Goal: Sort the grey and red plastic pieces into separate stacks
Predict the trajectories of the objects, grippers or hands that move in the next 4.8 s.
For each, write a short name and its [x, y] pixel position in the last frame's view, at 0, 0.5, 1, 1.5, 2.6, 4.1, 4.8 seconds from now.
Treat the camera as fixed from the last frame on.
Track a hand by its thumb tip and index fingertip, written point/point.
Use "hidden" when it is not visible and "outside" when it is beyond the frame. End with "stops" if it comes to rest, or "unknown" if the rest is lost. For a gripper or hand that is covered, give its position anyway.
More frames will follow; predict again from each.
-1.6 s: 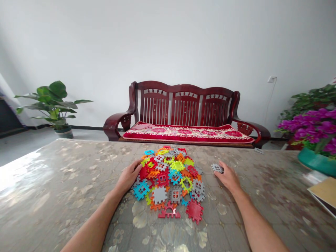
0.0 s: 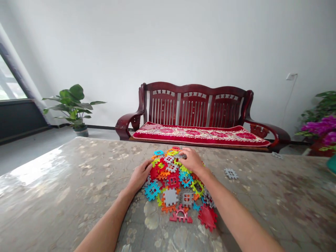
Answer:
grey solid square piece: [183, 155] [181, 156] [201, 159] [220, 173] [223, 173] [219, 172] [223, 173]
right hand: [181, 159]/[178, 156] [181, 158]/[179, 160] [206, 155]/[202, 156] [225, 169]/[221, 164] [223, 178]/[221, 169] [220, 176]/[218, 173] [219, 209]/[213, 193]

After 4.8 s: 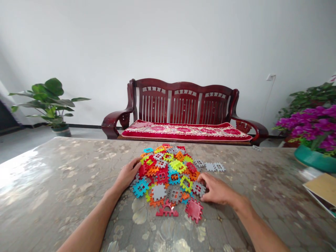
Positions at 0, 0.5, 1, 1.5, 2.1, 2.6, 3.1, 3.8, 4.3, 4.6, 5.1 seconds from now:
grey window piece: [198, 188] [212, 177] [212, 173] [224, 167] [220, 167] [219, 166] [218, 165] stops
lime green frame piece: [186, 183] [199, 177] [206, 178] [201, 182] stops
left hand: [141, 163]/[143, 159] [141, 163]/[143, 159] [141, 163]/[143, 159] [140, 163]/[143, 159] [141, 163]/[143, 159] [141, 163]/[143, 159] [141, 163]/[143, 159] [128, 158]/[127, 154] [133, 162]/[134, 159] stops
right hand: [204, 199]/[199, 185] [212, 174]/[208, 173] [214, 174]/[209, 170] [223, 164]/[221, 163] [221, 171]/[223, 162] [218, 168]/[225, 159] [217, 167]/[224, 159] [218, 166]/[224, 160] [213, 168]/[211, 164] [212, 168]/[210, 166] [200, 165]/[197, 162]

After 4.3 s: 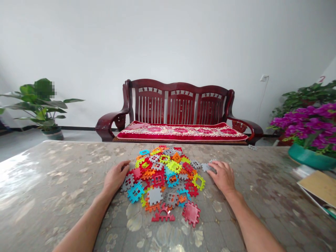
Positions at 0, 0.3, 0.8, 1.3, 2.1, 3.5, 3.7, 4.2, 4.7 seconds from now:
grey solid square piece: [155, 195] [155, 195] [155, 195] [155, 195] [150, 195] [207, 165] stops
left hand: [128, 165]/[130, 162] [128, 166]/[131, 163] [128, 166]/[131, 163] [134, 167]/[139, 163] stops
right hand: [210, 169]/[208, 165] [209, 169]/[207, 167] [198, 167]/[194, 163] [178, 166]/[175, 163] [157, 201]/[150, 198] [213, 165]/[211, 160] [208, 166]/[211, 160] [212, 168]/[211, 159] [211, 169]/[205, 157]

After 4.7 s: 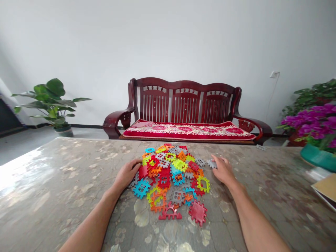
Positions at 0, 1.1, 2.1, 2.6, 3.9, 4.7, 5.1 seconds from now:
right hand: [217, 169]/[211, 156] [210, 165]/[211, 155] [217, 170]/[209, 158] [225, 169]/[219, 156] [218, 170]/[214, 159] [192, 178]/[191, 174] [190, 175]/[189, 172]

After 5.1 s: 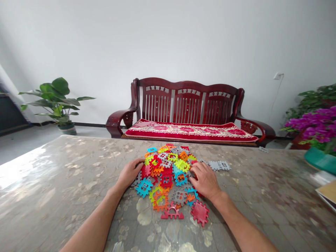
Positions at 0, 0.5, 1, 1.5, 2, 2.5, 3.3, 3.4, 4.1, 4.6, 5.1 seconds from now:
grey toothed piece: hidden [194, 165] [201, 159] [196, 166] [200, 167] [199, 163] [182, 165] [182, 165] [200, 159] [197, 172] [196, 173]
left hand: [142, 163]/[147, 161] [143, 163]/[147, 161] [143, 163]/[147, 161] [143, 163]/[147, 160] [143, 163]/[147, 161] [141, 160]/[145, 158] [170, 168]/[171, 164] [168, 167]/[170, 165] [162, 161]/[161, 157] [130, 158]/[131, 152] [132, 161]/[134, 157]
right hand: [192, 176]/[191, 173] [197, 167]/[195, 166] [204, 161]/[204, 158] [202, 169]/[198, 166] [202, 169]/[200, 168] [197, 164]/[198, 164] [181, 166]/[178, 164] [180, 166]/[178, 165] [200, 161]/[197, 160] [202, 176]/[193, 162] [199, 181]/[190, 167]

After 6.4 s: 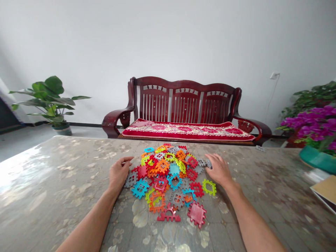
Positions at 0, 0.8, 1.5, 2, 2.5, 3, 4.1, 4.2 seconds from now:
right hand: [210, 167]/[206, 155] [206, 167]/[202, 154] [209, 165]/[210, 155] [217, 165]/[217, 158] [224, 169]/[221, 161] [224, 168]/[220, 157] [219, 165]/[216, 158] [222, 165]/[223, 157]

